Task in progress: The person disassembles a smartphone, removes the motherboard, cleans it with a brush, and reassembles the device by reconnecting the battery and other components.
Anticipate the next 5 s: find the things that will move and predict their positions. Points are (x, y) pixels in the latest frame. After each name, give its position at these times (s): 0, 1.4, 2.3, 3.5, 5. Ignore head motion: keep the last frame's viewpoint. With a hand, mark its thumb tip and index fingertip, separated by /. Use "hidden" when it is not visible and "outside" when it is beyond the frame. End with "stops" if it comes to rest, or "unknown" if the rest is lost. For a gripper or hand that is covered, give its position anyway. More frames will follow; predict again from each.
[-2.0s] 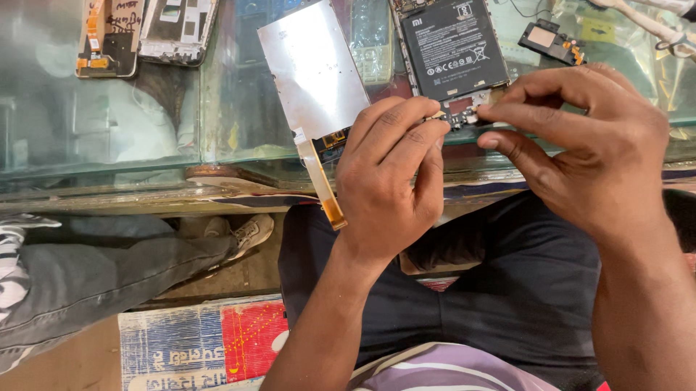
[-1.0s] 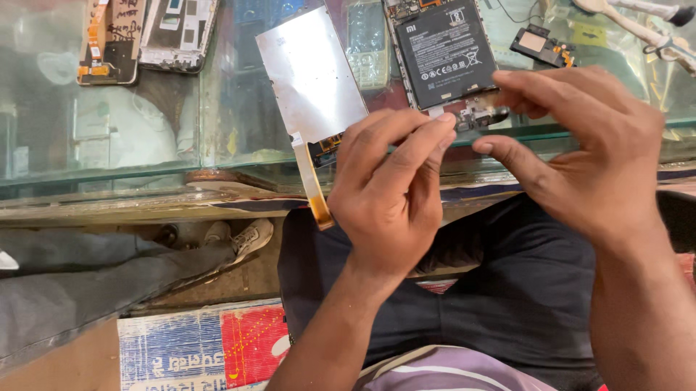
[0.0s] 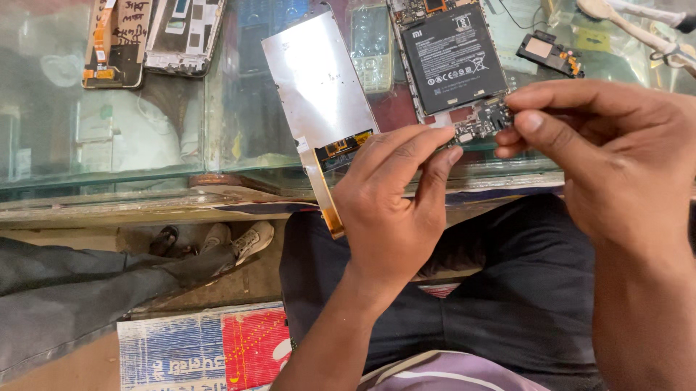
small charging port circuit board: (481, 123) (485, 198) (475, 130) (473, 130) (464, 135)
left hand: (455, 146)/(446, 134) (456, 211)/(463, 178) (442, 148)/(446, 116) (445, 145)/(447, 130) (424, 151)/(440, 133)
right hand: (522, 116)/(520, 91) (486, 208)/(490, 196) (516, 130)/(514, 113) (494, 147)/(493, 111) (493, 147)/(484, 120)

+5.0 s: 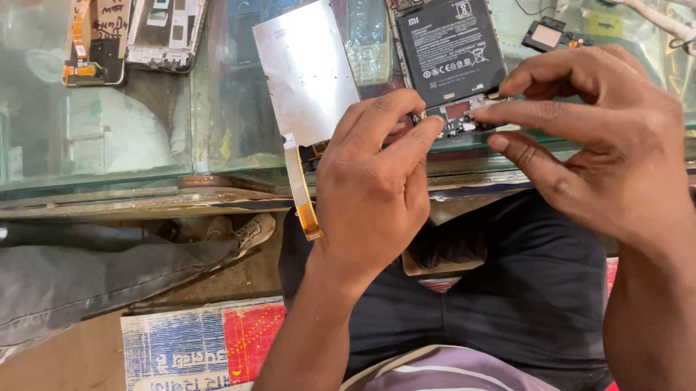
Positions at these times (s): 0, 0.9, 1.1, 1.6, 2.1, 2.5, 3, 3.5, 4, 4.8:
left hand: (419, 143)/(435, 123) (429, 140)/(436, 121) (420, 149)/(431, 106) (424, 154)/(423, 107) (434, 145)/(434, 123) (432, 139)/(434, 123) (434, 142)/(439, 123) (429, 143)/(438, 129) (408, 142)/(423, 106) (414, 145)/(422, 116)
right hand: (493, 138)/(483, 108) (492, 147)/(472, 121) (497, 142)/(477, 116) (498, 140)/(479, 112) (497, 136)/(477, 110) (496, 138)/(477, 111) (498, 141)/(473, 118) (502, 143)/(473, 122) (490, 135)/(475, 108) (473, 140)/(476, 106)

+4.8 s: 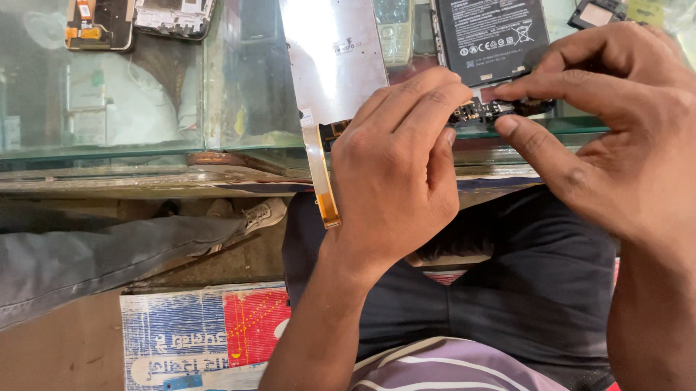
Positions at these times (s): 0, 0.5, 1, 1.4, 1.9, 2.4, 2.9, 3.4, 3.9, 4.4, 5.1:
small charging port circuit board: (485, 110) (499, 109) (498, 110) (499, 110) (524, 99) (602, 84) (694, 67) outside (526, 63) (503, 85) (498, 86)
left hand: (449, 128)/(463, 95) (461, 119)/(464, 106) (459, 119)/(460, 111) (442, 126)/(461, 100) (438, 125)/(459, 86) (469, 122)/(465, 114) (470, 115)/(464, 108) (466, 114)/(465, 102) (439, 119)/(455, 66) (459, 116)/(465, 75) (456, 120)/(462, 79)
right hand: (507, 127)/(514, 90) (503, 125)/(513, 89) (501, 125)/(512, 90) (501, 127)/(514, 91) (533, 108)/(550, 84) outside outside outside (523, 95)/(534, 68) (509, 103)/(504, 79) (509, 101)/(507, 86)

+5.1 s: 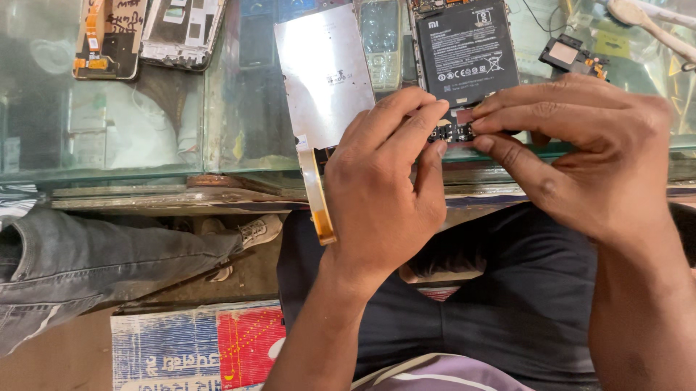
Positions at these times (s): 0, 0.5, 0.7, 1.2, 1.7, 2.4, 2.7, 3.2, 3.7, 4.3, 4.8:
small charging port circuit board: (458, 130) (468, 116) (555, 104) (592, 103) (580, 72) stops
black speaker module with orange flex: (572, 58) (572, 58) (572, 58) (572, 58) (573, 39) (460, 125) (455, 121) (468, 120) (481, 121) stops
left hand: (436, 145)/(440, 110) (432, 147)/(438, 98) (425, 146)/(434, 97) (431, 147)/(439, 99) (427, 145)/(435, 99) (417, 142)/(431, 105) (429, 151)/(435, 110) (443, 140)/(439, 119) (449, 140)/(454, 117) stops
right hand: (484, 129)/(481, 116) (518, 122)/(517, 112) (590, 131)/(595, 125) (613, 132)/(610, 117) (582, 62)/(598, 31) (493, 130)/(494, 125) (491, 139)/(492, 122) (524, 144)/(526, 114) (516, 137)/(523, 119) (513, 131)/(516, 117) (513, 139)/(532, 115)

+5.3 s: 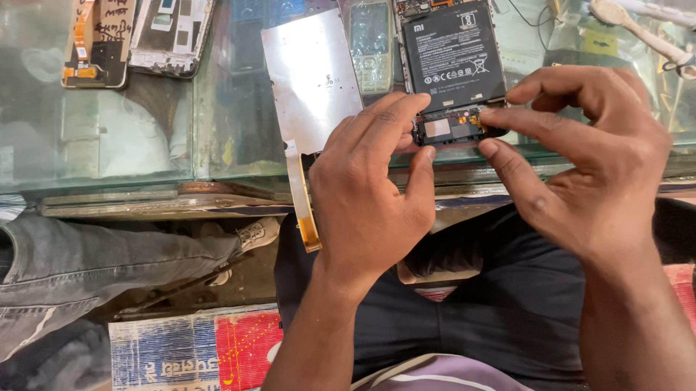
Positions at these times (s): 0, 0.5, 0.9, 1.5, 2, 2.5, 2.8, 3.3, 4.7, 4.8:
black speaker module with orange flex: (455, 126) (496, 112) (457, 115) (449, 129) stops
left hand: (427, 152)/(421, 106) (418, 152)/(418, 109) (427, 155)/(418, 98) (424, 146)/(424, 126) (430, 152)/(422, 134) (426, 149)/(420, 134) (431, 149)/(423, 135) (433, 148)/(424, 120) stops
right hand: (490, 148)/(495, 117) (526, 113)/(531, 105) (502, 109)/(507, 97) (484, 124)/(485, 106) (476, 144)/(479, 112) (470, 144)/(480, 108) (482, 142)/(533, 85) (483, 145)/(490, 101) (474, 146)/(485, 103) (474, 147)/(487, 105)

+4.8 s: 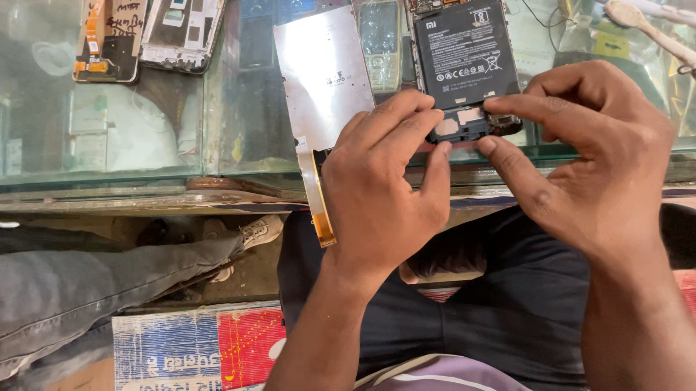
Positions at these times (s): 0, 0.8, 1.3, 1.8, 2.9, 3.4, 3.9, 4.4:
left hand: (440, 147)/(437, 119) (436, 138)/(442, 122) (414, 145)/(446, 116) (433, 153)/(451, 118) (417, 138)/(430, 102) (446, 146)/(444, 111) (443, 146)/(444, 109) (436, 139)/(440, 114)
right hand: (486, 145)/(500, 103) (495, 128)/(498, 108) (496, 130)/(496, 111) (529, 115)/(537, 106) (530, 126)/(533, 107) (539, 129)/(538, 118) (524, 138)/(523, 121) (523, 136)/(520, 123)

